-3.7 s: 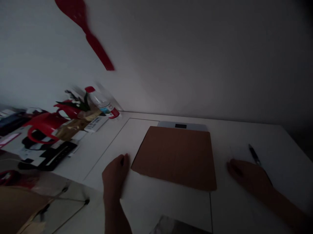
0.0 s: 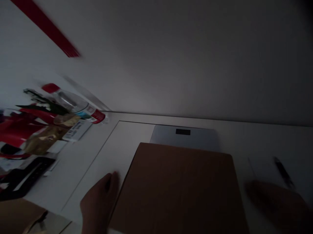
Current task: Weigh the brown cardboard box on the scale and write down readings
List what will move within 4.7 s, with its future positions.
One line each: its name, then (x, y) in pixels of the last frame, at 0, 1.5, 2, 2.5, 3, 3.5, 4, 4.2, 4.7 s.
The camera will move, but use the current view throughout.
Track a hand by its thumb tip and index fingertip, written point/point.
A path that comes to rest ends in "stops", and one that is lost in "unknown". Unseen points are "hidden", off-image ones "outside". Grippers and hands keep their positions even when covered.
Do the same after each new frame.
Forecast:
brown cardboard box: (180, 192) (58, 199) (64, 195) (80, 179) stops
black pen: (285, 175) (285, 175) (285, 175) (304, 172) outside (311, 161) (309, 162) (309, 161) (276, 166)
right hand: (247, 185)/(251, 198) outside/(100, 194) outside/(95, 205) unknown

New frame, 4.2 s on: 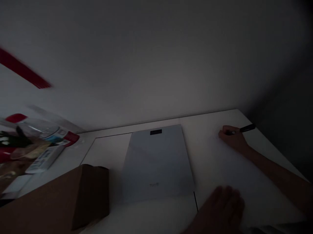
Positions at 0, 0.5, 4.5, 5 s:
brown cardboard box: (55, 205) (55, 205) (99, 174) (155, 161)
black pen: (239, 130) (225, 140) (219, 147) (219, 147)
left hand: (246, 231)/(243, 201) (248, 233)/(242, 200) outside/(23, 228) (99, 209)/(116, 182)
right hand: (220, 132)/(226, 136) (221, 131)/(216, 128) outside/(156, 186) (188, 213)/(193, 179)

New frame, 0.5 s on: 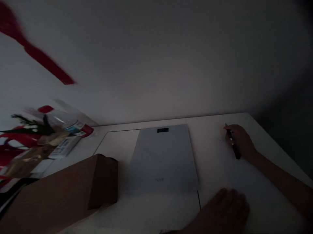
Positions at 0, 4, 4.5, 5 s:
brown cardboard box: (64, 195) (112, 164) (161, 157) (161, 159)
black pen: (233, 143) (226, 149) stops
left hand: outside/(247, 205) outside/(54, 200) (111, 194)/(126, 173) (103, 191)/(112, 173)
right hand: (228, 134)/(224, 131) (160, 232)/(163, 179) (191, 211)/(198, 178) (209, 188)/(206, 164)

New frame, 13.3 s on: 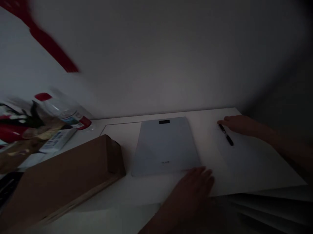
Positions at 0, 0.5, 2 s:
black pen: (226, 135) (223, 132) (237, 120)
left hand: (211, 205)/(214, 182) (240, 196)/(238, 176) (237, 195)/(238, 177)
right hand: (223, 123)/(218, 122) (225, 129)/(221, 128) (223, 124)/(227, 126)

